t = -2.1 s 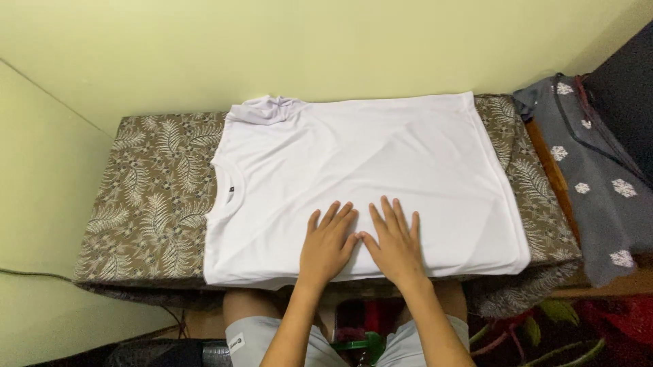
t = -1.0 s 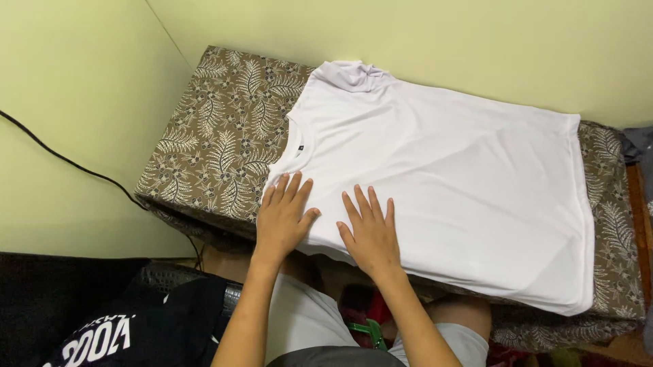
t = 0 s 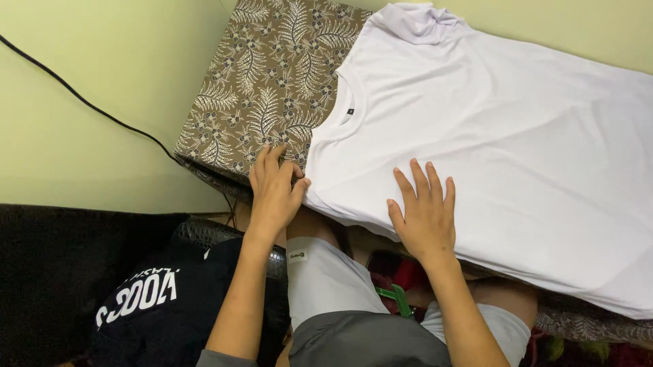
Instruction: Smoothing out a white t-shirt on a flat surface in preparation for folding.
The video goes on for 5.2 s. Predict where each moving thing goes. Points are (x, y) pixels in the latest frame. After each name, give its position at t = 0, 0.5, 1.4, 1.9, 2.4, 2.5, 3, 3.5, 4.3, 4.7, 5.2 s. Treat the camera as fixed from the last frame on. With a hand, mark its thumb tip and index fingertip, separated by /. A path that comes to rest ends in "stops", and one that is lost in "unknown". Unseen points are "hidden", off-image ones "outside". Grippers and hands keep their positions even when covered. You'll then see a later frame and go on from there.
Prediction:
white t-shirt: (495, 153) (482, 146) (506, 163) (510, 165) (495, 166) (499, 167) (501, 169) (495, 165) (509, 162) (496, 161) (505, 164)
left hand: (307, 183)/(297, 178) (294, 186)/(287, 181) (398, 200)/(394, 172) (380, 200)/(373, 168) (471, 220)/(476, 184) (462, 216)/(470, 182) (463, 209)/(467, 175) (472, 205)/(473, 170) (520, 206)/(528, 170) (471, 196)/(470, 161) (470, 191)/(471, 164)
right hand: (389, 203)/(397, 171) (390, 201)/(398, 169) (401, 200)/(406, 168) (541, 232)/(587, 211) (567, 246)/(611, 229) (597, 255)/(643, 240) (470, 206)/(491, 175) (603, 231)/(645, 213) (611, 234)/(647, 216) (613, 233)/(650, 216) (480, 184)/(507, 155)

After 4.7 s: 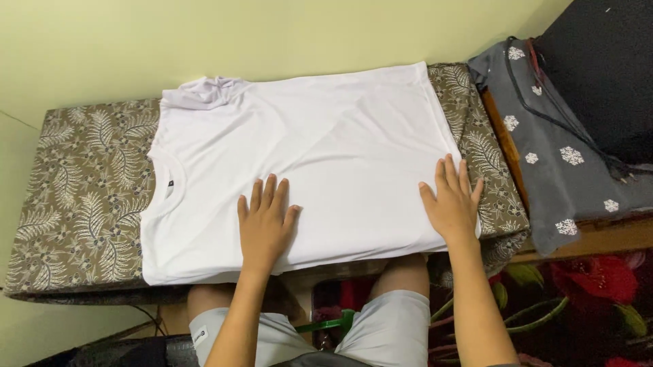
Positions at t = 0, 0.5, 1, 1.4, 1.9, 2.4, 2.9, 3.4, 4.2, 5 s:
left hand: (296, 208)/(282, 180) (293, 204)/(285, 182) (240, 211)/(220, 186) (236, 212)/(215, 188) (236, 213)/(216, 189) (234, 215)/(216, 192) (282, 206)/(270, 182) (289, 204)/(280, 181) (315, 197)/(303, 180) (323, 197)/(321, 179)
right hand: (422, 185)/(441, 160) (306, 193)/(316, 161) (298, 195)/(305, 166) (358, 178)/(364, 152) (245, 234)/(251, 196) (352, 199)/(359, 169) (370, 191)/(381, 166) (399, 191)/(415, 166) (416, 203)/(433, 176) (341, 202)/(351, 172)

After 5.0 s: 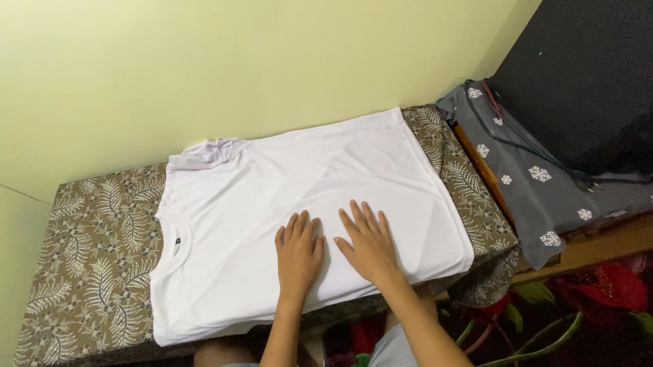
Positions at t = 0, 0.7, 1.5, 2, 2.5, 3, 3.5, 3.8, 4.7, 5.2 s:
white t-shirt: (304, 220) (301, 220) (294, 217) (303, 208) (302, 207) (304, 216) (302, 221) (297, 221) (296, 221) (292, 223)
left hand: (319, 238)/(314, 220) (320, 239)/(313, 221) (356, 215)/(355, 192) (353, 209)/(357, 193) (355, 208)/(357, 193) (358, 217)/(356, 196) (281, 289)/(278, 259) (271, 286)/(263, 255) (184, 310)/(164, 292) (152, 328)/(140, 306)
right hand: (336, 240)/(342, 210) (337, 244)/(343, 216) (415, 228)/(430, 202) (379, 204)/(395, 175) (416, 195)/(415, 175) (381, 257)/(384, 219) (383, 247)/(383, 220) (372, 250)/(373, 223) (277, 282)/(276, 248) (236, 285)/(233, 254)

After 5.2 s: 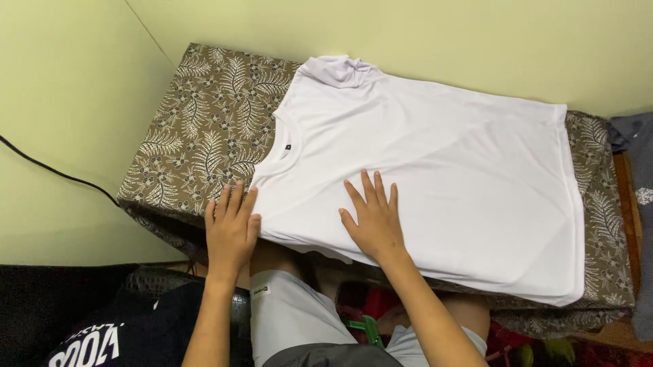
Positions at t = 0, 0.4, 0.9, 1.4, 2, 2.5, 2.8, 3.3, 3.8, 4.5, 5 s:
left hand: (259, 215)/(254, 191) (340, 206)/(336, 181) (338, 205)/(331, 179) (373, 208)/(368, 185) (419, 221)/(422, 197) (445, 229)/(453, 204) (442, 229)/(449, 205) (460, 229)/(469, 209) stops
right hand: (342, 212)/(348, 182) (348, 208)/(350, 181) (374, 219)/(380, 190) (445, 227)/(460, 201) (449, 227)/(467, 201) (454, 230)/(471, 203) (519, 249)/(551, 230) (540, 256)/(571, 240) (537, 255)/(568, 238) (519, 258)/(545, 235) (478, 240)/(500, 215)

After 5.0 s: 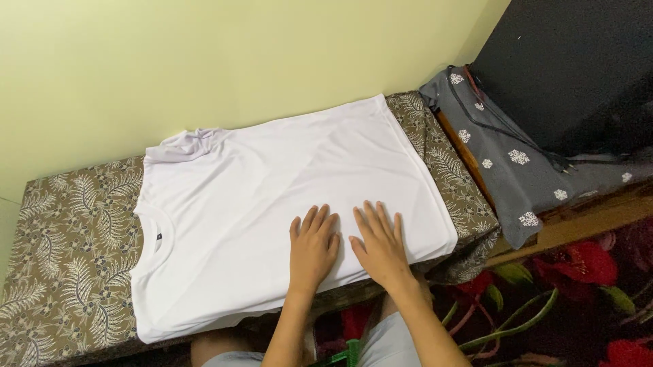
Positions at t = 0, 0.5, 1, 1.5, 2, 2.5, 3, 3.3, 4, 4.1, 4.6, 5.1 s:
white t-shirt: (287, 215) (285, 215) (288, 214) (287, 215) (292, 209) (292, 203) (293, 202) (290, 204) (288, 204) (289, 204) (288, 206) (291, 211)
left hand: (335, 234)/(333, 215) (337, 231)/(334, 210) (342, 222)/(337, 201) (346, 227)/(339, 202) (308, 230)/(302, 208) (308, 229)/(302, 206) (308, 237)/(305, 213) (254, 254)/(246, 232) (249, 254)/(243, 237) (250, 254)/(243, 235) (309, 234)/(295, 209) (310, 232)/(299, 209)
right hand: (355, 237)/(362, 207) (397, 231)/(408, 204) (379, 228)/(384, 201) (402, 215)/(414, 190) (389, 222)/(398, 194) (372, 199)/(380, 173) (331, 237)/(334, 207) (360, 220)/(368, 193) (342, 212)/(351, 186) (362, 209)/(372, 183) (375, 209)/(386, 184) (397, 218)/(402, 194)

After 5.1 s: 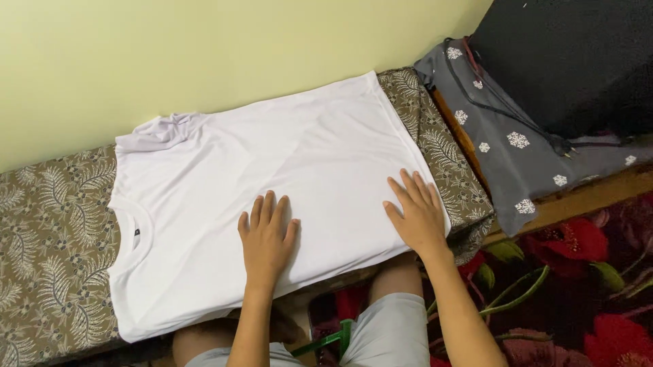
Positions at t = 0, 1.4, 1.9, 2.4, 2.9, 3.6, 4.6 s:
left hand: (294, 222)/(282, 198) (312, 213)/(298, 191) (324, 218)/(318, 193) (321, 216)/(316, 193) (321, 216)/(316, 193) (251, 257)/(240, 234) (192, 282)/(171, 263)
right hand: (385, 204)/(391, 178) (340, 223)/(341, 196) (389, 206)/(393, 180) (357, 219)/(359, 192) (360, 223)/(361, 196) (321, 236)/(319, 210) (234, 277)/(227, 245)

